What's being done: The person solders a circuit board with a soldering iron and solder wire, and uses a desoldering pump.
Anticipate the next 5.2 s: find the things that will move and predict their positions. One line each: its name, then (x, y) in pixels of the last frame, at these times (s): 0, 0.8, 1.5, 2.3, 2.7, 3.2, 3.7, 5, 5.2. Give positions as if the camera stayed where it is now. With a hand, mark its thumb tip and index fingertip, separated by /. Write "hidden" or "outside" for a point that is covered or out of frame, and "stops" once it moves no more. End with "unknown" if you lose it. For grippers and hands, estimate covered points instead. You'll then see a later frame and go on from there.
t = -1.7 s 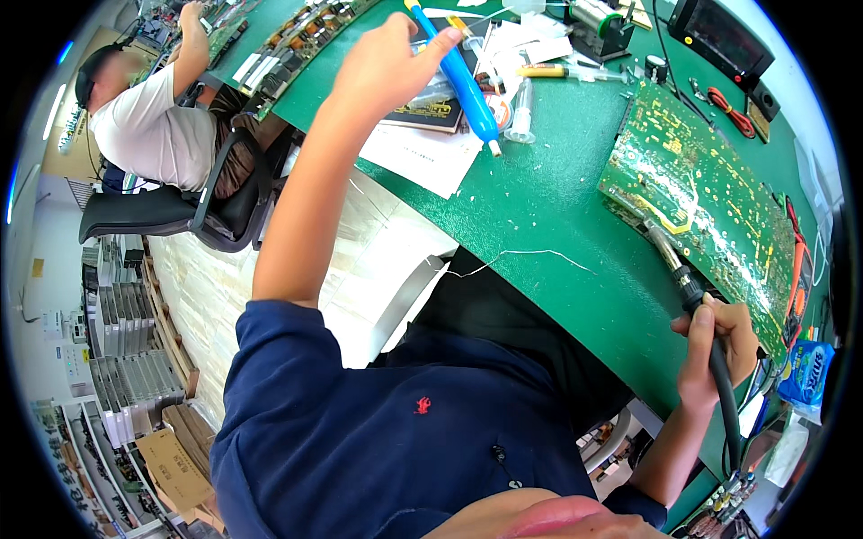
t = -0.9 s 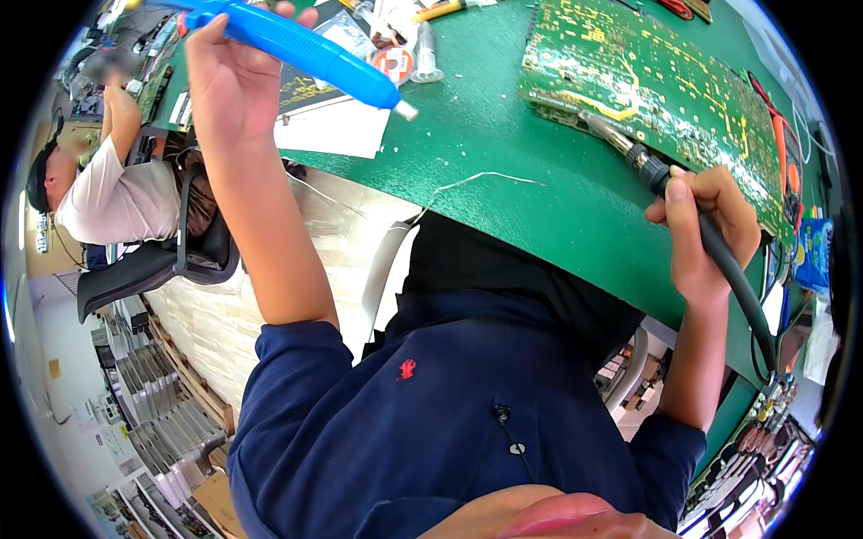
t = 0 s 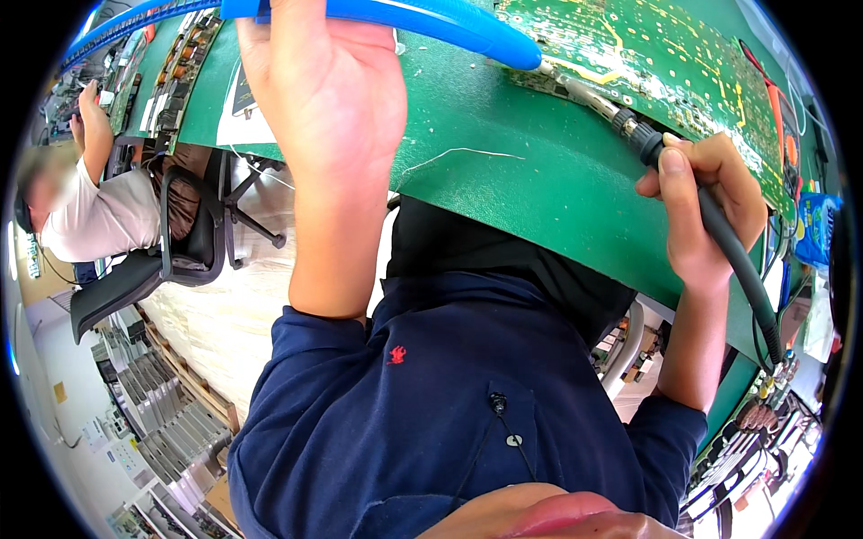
blue desoldering pump: (344, 7) (374, 6) (364, 10) (172, 105) (161, 113) (212, 107) (232, 111) (330, 111) (491, 134)
black-handled soldering iron: (649, 144) (652, 142) (652, 139) (736, 148) (742, 152) (750, 131) (743, 130) (769, 137) (745, 128)
left hand: outside outside outside (126, 206)/(163, 87) (121, 228)/(163, 75) (193, 119)/(225, 56) (192, 128)/(227, 60) (386, 114)/(390, 77) (497, 145)/(525, 117)
right hand: (667, 149)/(674, 163) (670, 146)/(676, 163) (676, 144)/(675, 157) (778, 188)/(744, 135) (782, 195)/(746, 137) (788, 186)/(753, 127) (777, 178)/(752, 127) (817, 184)/(747, 88) (826, 221)/(737, 94)

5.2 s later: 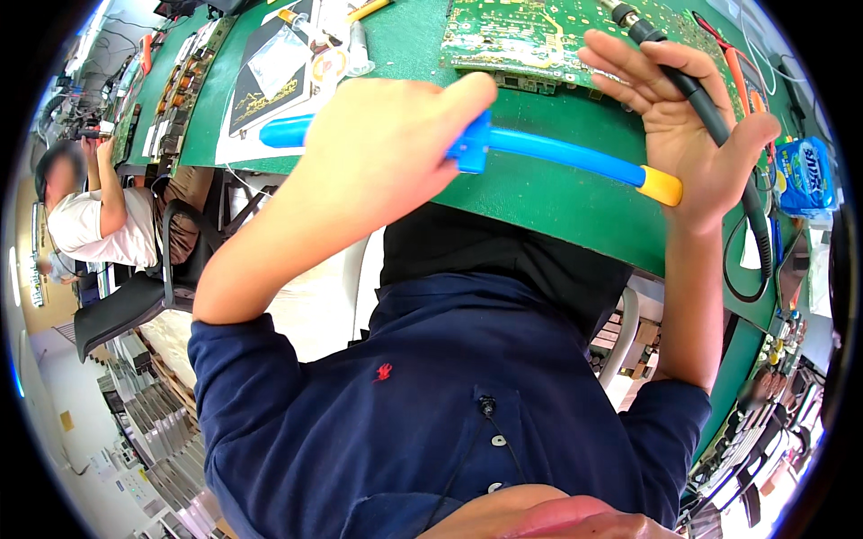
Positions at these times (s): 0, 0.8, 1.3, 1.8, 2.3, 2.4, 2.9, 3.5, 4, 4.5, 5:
blue desoldering pump: (458, 139) (490, 111) (337, 31) (356, 11) (279, 52) stops
black-handled soldering iron: (670, 65) (685, 42) (693, 33) (696, 38) (691, 37) (684, 36) (682, 77) (626, 106) (612, 109) (620, 120) (615, 118)
thin silver solder wire: (412, 170) (412, 170) (412, 170) (412, 170) (412, 170) (427, 178) (411, 38) (463, 89) (467, 87) stops
left hand: (444, 134)/(461, 104) (546, 125)/(558, 101) (345, 50)/(320, 25) (359, 15)/outside (420, 179)/(413, 148) (410, 181)/(411, 161) (383, 47)/(393, 36) (428, 88)/(436, 67) (428, 92)/(442, 62) stops
right hand: (784, 130)/(654, 36) (771, 114)/(684, 54) (719, 66)/(676, 40) (718, 65)/(678, 38) (720, 66)/(678, 36) (718, 67)/(672, 37) (785, 155)/(688, 40) (643, 113)/(646, 90) (636, 109)/(635, 86) (648, 117)/(642, 112) (645, 114)/(636, 109)

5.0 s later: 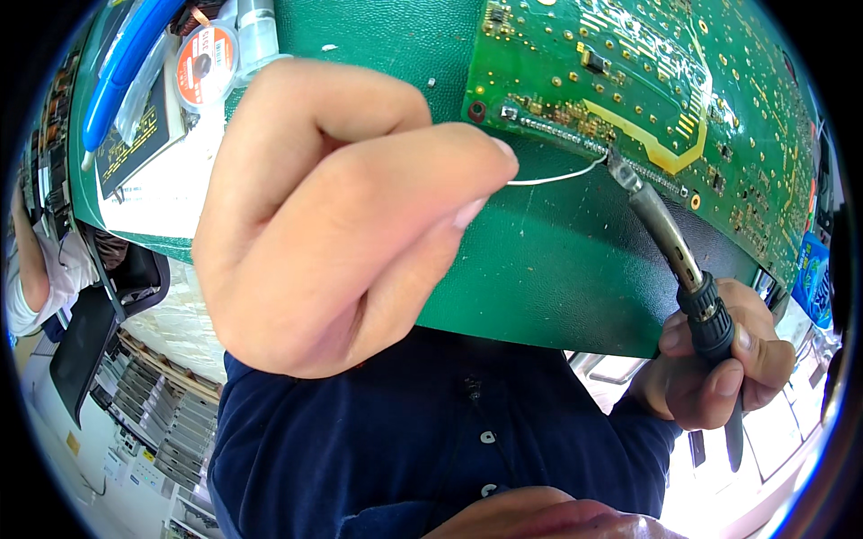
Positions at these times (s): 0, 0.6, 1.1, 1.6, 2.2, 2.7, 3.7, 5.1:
thin silver solder wire: (519, 183) (519, 171) (522, 167) (520, 164) (524, 164) (523, 162) (518, 158) (520, 154)
left hand: (425, 172)/(479, 146) (421, 158)/(469, 137) (427, 158)/(469, 136) (427, 158)/(469, 136) (427, 152)/(476, 137) (427, 157)/(470, 135) (431, 150)/(473, 132) (432, 142)/(469, 123)

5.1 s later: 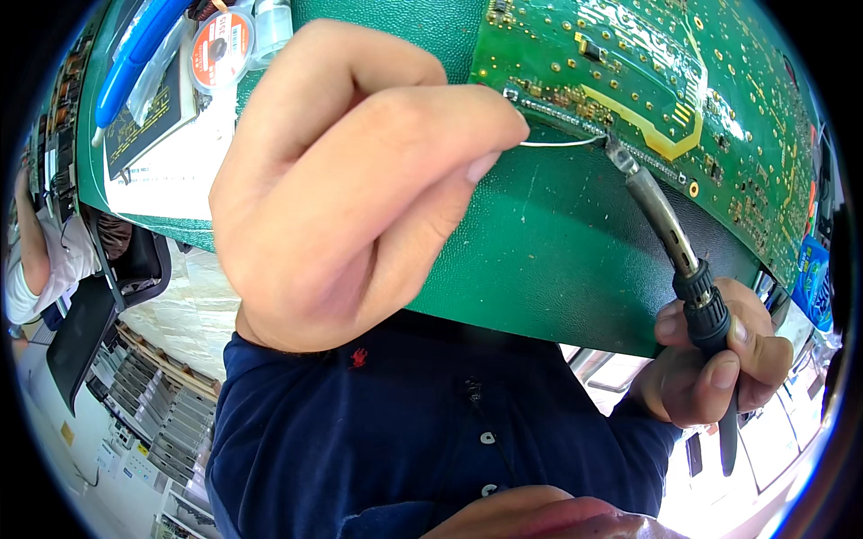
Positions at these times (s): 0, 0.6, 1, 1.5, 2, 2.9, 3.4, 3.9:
black-handled soldering iron: (705, 314) (705, 316) (705, 316) (702, 315) (704, 316) (705, 318) (693, 322) (681, 302)
thin silver solder wire: (530, 144) (531, 146) (532, 147) (524, 146) (518, 138) (384, 73) (362, 65) (273, 108)
right hand: (730, 382)/(733, 328) (729, 385)/(734, 330) (729, 384)/(733, 332) (728, 384)/(730, 329) (727, 381)/(731, 327) (724, 379)/(751, 319) (709, 379)/(741, 323) (713, 345)/(719, 314)

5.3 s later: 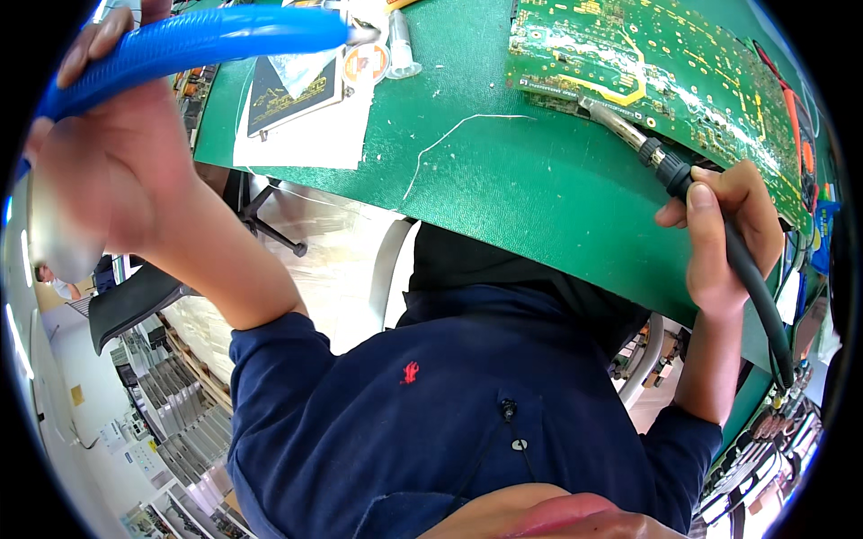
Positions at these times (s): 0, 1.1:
blue desoldering pump: (142, 54) (397, 38)

